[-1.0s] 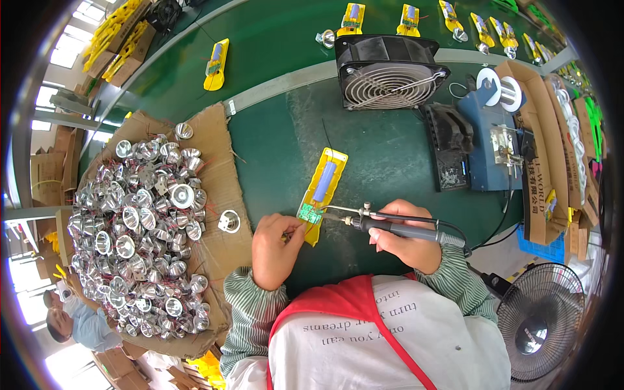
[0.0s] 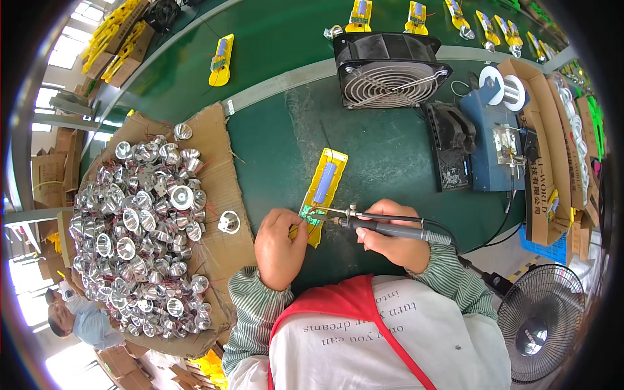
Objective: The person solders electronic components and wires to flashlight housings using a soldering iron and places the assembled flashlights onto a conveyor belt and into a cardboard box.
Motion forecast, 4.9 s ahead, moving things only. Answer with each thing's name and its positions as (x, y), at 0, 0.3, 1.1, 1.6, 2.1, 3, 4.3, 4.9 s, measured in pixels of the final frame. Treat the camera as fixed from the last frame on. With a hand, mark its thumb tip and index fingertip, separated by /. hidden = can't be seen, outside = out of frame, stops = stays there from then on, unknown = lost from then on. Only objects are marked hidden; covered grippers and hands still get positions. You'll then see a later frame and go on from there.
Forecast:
soldering iron with grey handle: (390, 228) (392, 227) (407, 214) (416, 194) (415, 192) (424, 218) (390, 230) (380, 226)
yellow flashlight housing with battery: (323, 194) (323, 194) (287, 166) (330, 6) (361, 11) stops
yellow flashlight housing with battery: (221, 60) (221, 60) (221, 60) (221, 60) (235, 53) (314, 199) stops
left hand: (302, 225)/(297, 223) (302, 224)/(297, 223) (289, 212)/(272, 192) (321, 42)/(305, 27) (236, 77)/(214, 50) (275, 239)/(261, 218) (291, 230)/(286, 228) (290, 232)/(286, 233)
right hand: (364, 233)/(364, 224) (370, 234)/(373, 224) (395, 218)/(396, 208) (407, 199)/(410, 192) (398, 194)/(396, 186) (409, 222)/(411, 211) (370, 238)/(371, 229) (358, 231)/(359, 224)

